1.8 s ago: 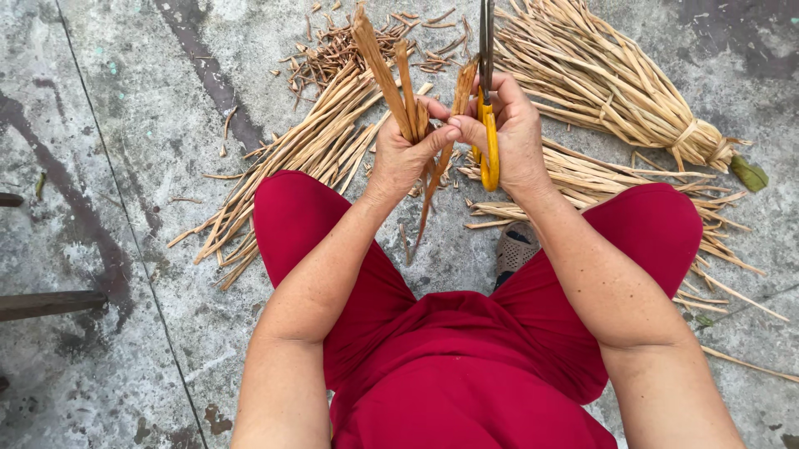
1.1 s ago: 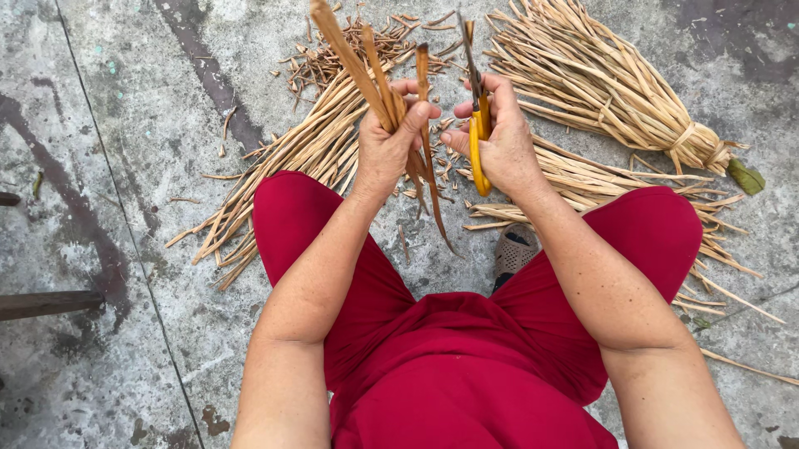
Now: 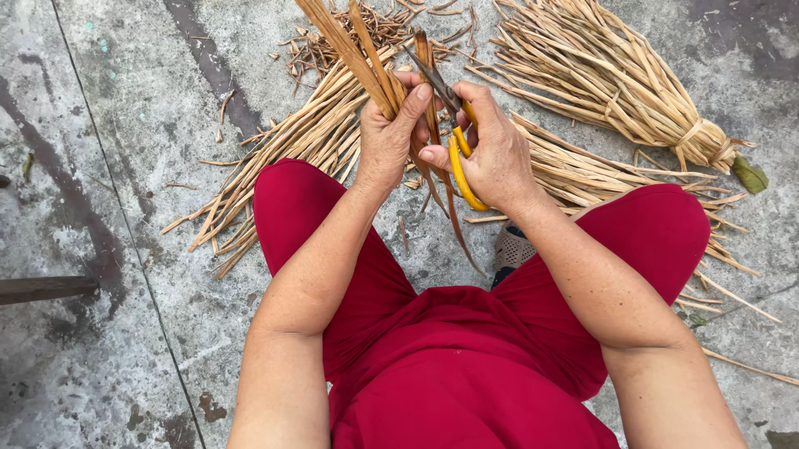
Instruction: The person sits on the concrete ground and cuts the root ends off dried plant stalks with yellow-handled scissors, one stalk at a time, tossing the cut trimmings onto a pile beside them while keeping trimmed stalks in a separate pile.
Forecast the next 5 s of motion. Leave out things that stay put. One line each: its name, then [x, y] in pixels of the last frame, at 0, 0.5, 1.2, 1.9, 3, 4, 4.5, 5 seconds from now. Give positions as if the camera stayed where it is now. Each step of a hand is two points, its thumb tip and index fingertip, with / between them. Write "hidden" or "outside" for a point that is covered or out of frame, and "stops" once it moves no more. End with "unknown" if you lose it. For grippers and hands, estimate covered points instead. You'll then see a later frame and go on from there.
yellow-handled scissors: [457, 120] [459, 118] [514, 86] [527, 70] [498, 89] [459, 126] [455, 126] [492, 97]
small bunch of dried stalks: [399, 100] [403, 104] [447, 128] [437, 127] [424, 120] [398, 113] [400, 113] [423, 122]
left hand: [423, 90]/[425, 86] [424, 93]/[425, 90] [471, 136]/[481, 130] [464, 130]/[460, 119] [454, 121]/[460, 110] [420, 95]/[425, 83] [418, 92]/[424, 88] [443, 106]/[446, 103]
right hand: [420, 161]/[459, 93] [425, 141]/[446, 103] [471, 101]/[504, 51] [482, 92]/[509, 48] [464, 114]/[478, 66] [424, 156]/[453, 92] [421, 153]/[452, 101] [455, 108]/[480, 60]

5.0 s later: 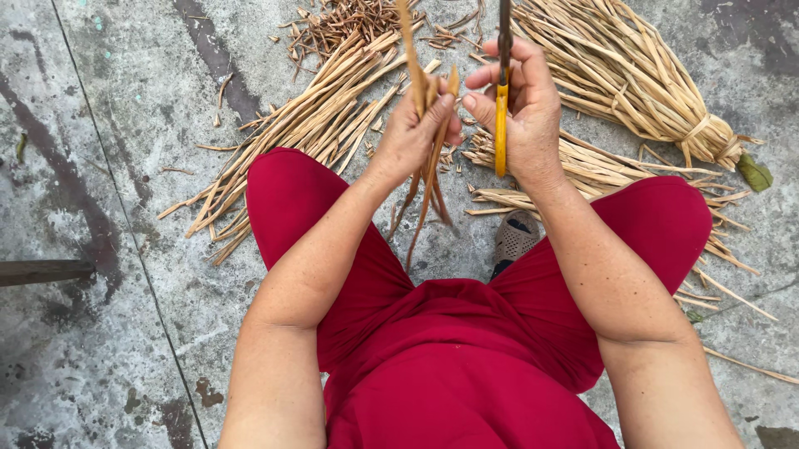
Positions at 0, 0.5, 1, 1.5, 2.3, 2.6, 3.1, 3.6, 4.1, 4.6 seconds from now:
yellow-handled scissors: [502, 85] [542, 66] [553, 51] [586, 39] [490, 89] [490, 90] [471, 106] [461, 112] [462, 106] [461, 90]
small bunch of dried stalks: [428, 110] [464, 128] [455, 131] [392, 120] [429, 117] [412, 114] [412, 114] [414, 117] [414, 116] [419, 122]
left hand: [450, 94]/[452, 91] [464, 113]/[484, 131] [454, 107]/[467, 124] [403, 61]/[403, 67] [443, 95]/[443, 86] [418, 73]/[421, 69] [415, 75]/[415, 66] [419, 76]/[420, 76] [415, 73]/[416, 73] [425, 79]/[438, 69]
right hand: [462, 96]/[490, 46] [506, 78]/[521, 28] [519, 74]/[528, 24] [549, 60]/[558, 13] [463, 109]/[473, 65] [451, 112]/[487, 44] [436, 136]/[468, 71] [428, 146]/[460, 85] [433, 130]/[456, 91] [435, 126]/[454, 68]

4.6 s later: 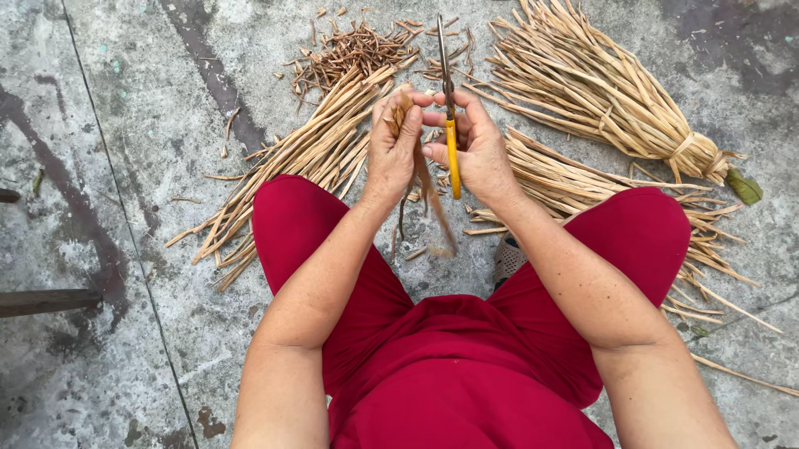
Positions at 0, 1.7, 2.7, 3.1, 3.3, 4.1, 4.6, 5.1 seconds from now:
yellow-handled scissors: [449, 117] [564, 157] [546, 153] [534, 151] [535, 136] [519, 112] [480, 80] [500, 61]
small bunch of dried stalks: [411, 147] [660, 217] hidden hidden hidden hidden hidden hidden
small bunch of dried stalks: hidden hidden [347, 174] [362, 187] [359, 175] [259, 112] [293, 88] [367, 99]
left hand: [415, 108]/[427, 99] [373, 137]/[364, 131] [346, 194]/[331, 178] [362, 199]/[350, 185] [358, 186]/[351, 177] [276, 122]/[274, 107] [301, 59]/[308, 58] [387, 93]/[393, 85]
right hand: [426, 150]/[442, 98] [542, 159]/[544, 143] [652, 174]/[645, 165] [519, 170]/[516, 139] [520, 156]/[517, 127] [504, 137]/[506, 110] [463, 97]/[467, 65] [471, 57]/[483, 34]

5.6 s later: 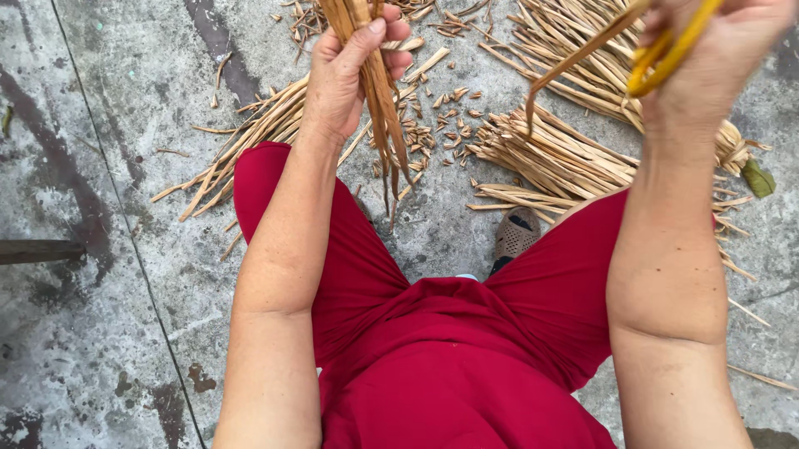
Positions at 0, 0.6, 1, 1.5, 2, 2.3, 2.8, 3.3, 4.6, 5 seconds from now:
yellow-handled scissors: [672, 45] [568, 74] [544, 79] [550, 52] [538, 65] [534, 72] [529, 73] [499, 111] [518, 89] [549, 76]
small bunch of dried stalks: [368, 52] [377, 64] [409, 79] [441, 98] [442, 98] [445, 99] [442, 102] [420, 85] [428, 94] [454, 134]
left hand: [378, 28]/[389, 16] [390, 27]/[392, 31] [439, 64]/[436, 55] [474, 102]/[477, 87] [473, 89]/[485, 79] [478, 96]/[484, 83] [480, 100]/[478, 89] [447, 71]/[451, 58] [452, 83]/[462, 77] [477, 144]/[485, 144]
right hand: outside [537, 42]/[546, 38] [508, 57]/[518, 49] [514, 55]/[536, 10] [496, 74]/[526, 24] [485, 79]/[521, 31] [481, 87]/[516, 32] [455, 137]/[498, 72] [476, 92]/[500, 60] [501, 86]/[528, 41]

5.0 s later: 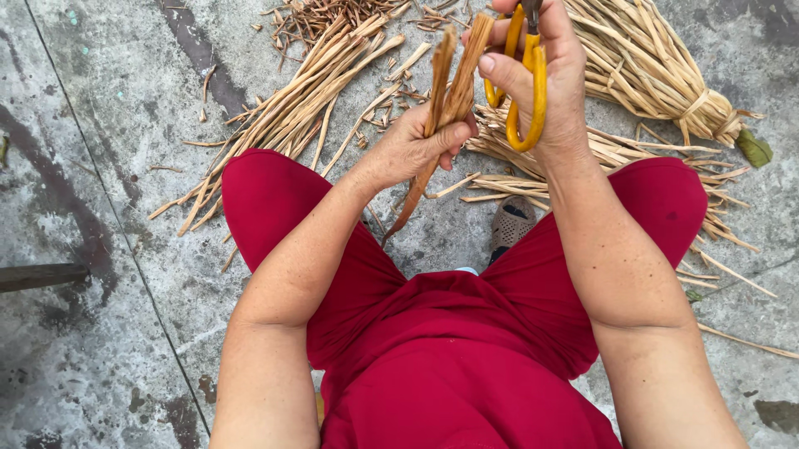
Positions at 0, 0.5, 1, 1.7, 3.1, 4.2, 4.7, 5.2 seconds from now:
yellow-handled scissors: [528, 47] [517, 54] [508, 59] [467, 85] [501, 60] [527, 37] [514, 52] [471, 86]
small bunch of dried stalks: [439, 118] [403, 94] [416, 100] [396, 73] [416, 85] [410, 95] [415, 104] [401, 91]
left hand: [463, 126]/[472, 127] [435, 88]/[441, 88] [450, 90]/[455, 80] [418, 53]/[423, 44] [441, 76]/[450, 78] [421, 66]/[432, 76] [453, 91]/[449, 74] [412, 54]/[417, 47]
right hand: [480, 62]/[504, 13] [462, 81]/[492, 34] [458, 78]/[491, 26] [428, 117]/[462, 47] [455, 70]/[481, 33] [482, 63]/[498, 13] [465, 72]/[489, 26] [428, 114]/[462, 45]

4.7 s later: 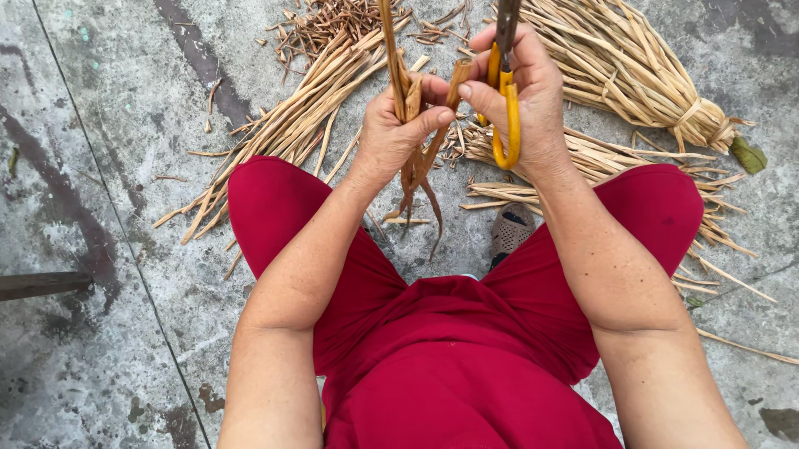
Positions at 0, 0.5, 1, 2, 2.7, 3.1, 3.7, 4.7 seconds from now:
yellow-handled scissors: [503, 72] [463, 103] [471, 102] [468, 107] [451, 113] [452, 113] [498, 78] [563, 11]
small bunch of dried stalks: [411, 120] [398, 108] [394, 109] [393, 111] [390, 108] [390, 105] [418, 108] [409, 123]
left hand: [446, 108]/[443, 92] [408, 73]/[413, 67] [402, 73]/[405, 57] [409, 79]/[408, 66] [412, 79]/[405, 75] [411, 75]/[405, 75] [444, 97]/[437, 83] [427, 92]/[431, 96]
right hand: [457, 91]/[479, 49] [424, 129]/[455, 66] [430, 121]/[453, 70] [430, 124]/[455, 68] [415, 139]/[446, 86] [418, 131]/[441, 104] [450, 79]/[479, 43] [512, 52]/outside

